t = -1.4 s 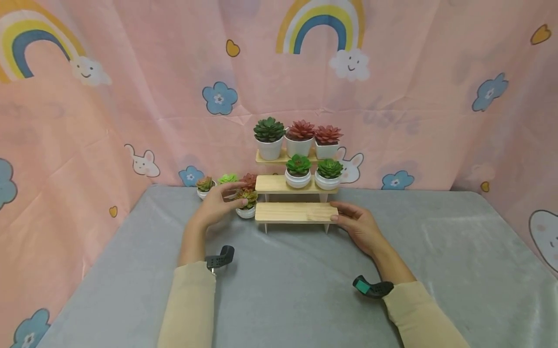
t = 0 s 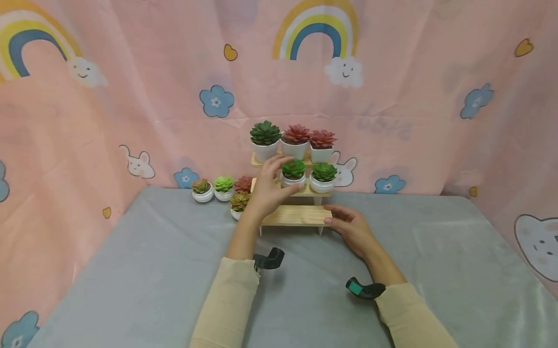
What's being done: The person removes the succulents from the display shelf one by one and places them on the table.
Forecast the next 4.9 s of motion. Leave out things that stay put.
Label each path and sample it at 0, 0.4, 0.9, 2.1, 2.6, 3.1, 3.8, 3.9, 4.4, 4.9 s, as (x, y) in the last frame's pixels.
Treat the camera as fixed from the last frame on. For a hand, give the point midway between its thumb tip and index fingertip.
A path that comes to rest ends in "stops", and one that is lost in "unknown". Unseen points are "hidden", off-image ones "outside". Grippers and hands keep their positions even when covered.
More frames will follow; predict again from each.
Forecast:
green succulent in round ribbed pot: (294, 176) (294, 176) (295, 176) (290, 178) (290, 177) (282, 180) (222, 185) (219, 186) (217, 192) (218, 201)
left hand: (306, 171) (311, 177) (308, 175) (304, 175) (303, 175) (295, 178) (236, 184) (233, 185) (229, 190) (231, 197)

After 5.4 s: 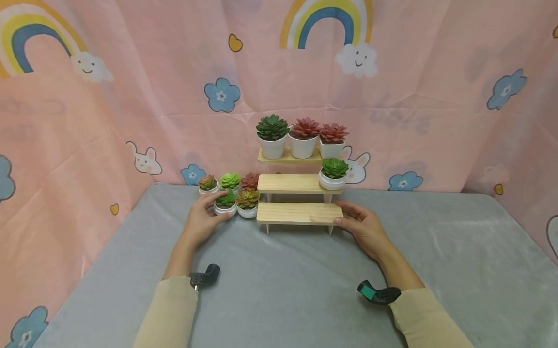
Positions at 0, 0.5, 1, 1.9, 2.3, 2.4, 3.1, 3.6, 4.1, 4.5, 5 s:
left hand: (239, 202) (238, 202) (239, 201) (237, 200) (237, 199) (237, 199) (236, 198) (236, 200) (236, 201) (235, 188) (304, 174)

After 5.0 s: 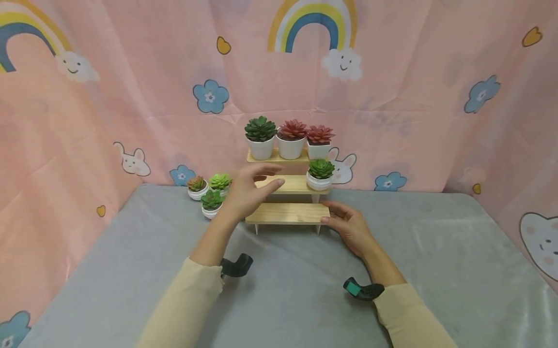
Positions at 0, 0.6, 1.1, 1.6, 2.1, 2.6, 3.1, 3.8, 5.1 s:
green succulent in round ribbed pot: (320, 175) (320, 175) (321, 175) (311, 176) (271, 174) (213, 171) (190, 175) (185, 186) (188, 199)
left hand: (291, 175) (332, 171) (334, 174) (325, 175) (284, 173) (227, 168) (205, 171) (199, 183) (201, 196)

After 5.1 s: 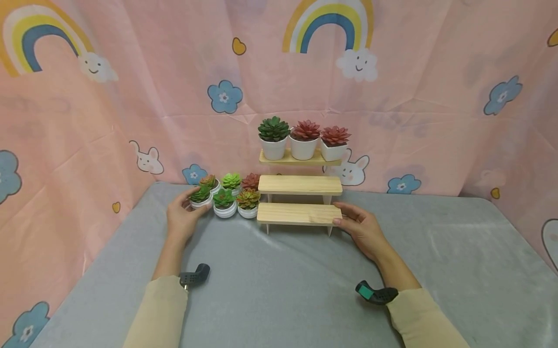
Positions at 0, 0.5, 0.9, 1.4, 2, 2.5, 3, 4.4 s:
left hand: (213, 196) (215, 200) (215, 199) (214, 200) (209, 188) (226, 155) (251, 137) (288, 132)

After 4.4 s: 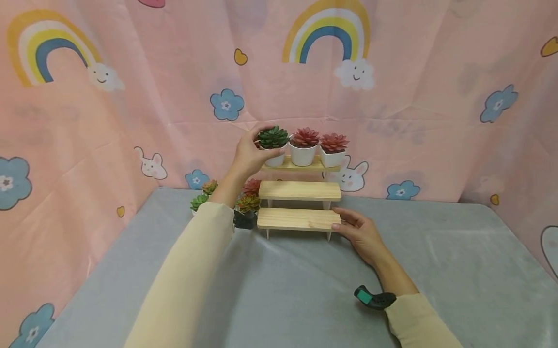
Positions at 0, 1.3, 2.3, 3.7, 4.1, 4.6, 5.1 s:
dark green succulent in tapered pot: (274, 145) (227, 191) (231, 219) (238, 225) stops
left hand: (288, 139) (240, 183) (245, 211) (253, 218) (246, 205) (256, 175) (284, 150)

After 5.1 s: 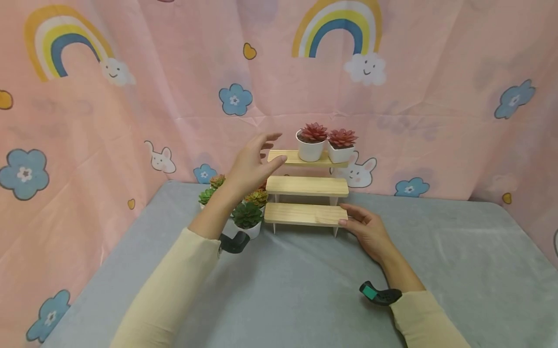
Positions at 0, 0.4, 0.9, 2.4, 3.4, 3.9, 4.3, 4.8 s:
red succulent in round bucket pot: (311, 142) (311, 142) (311, 142) (312, 144) (268, 162) (232, 180) (203, 193) (206, 197)
left hand: (292, 145) (307, 135) (320, 127) (327, 139) (286, 155) (250, 174) (219, 186) (223, 192)

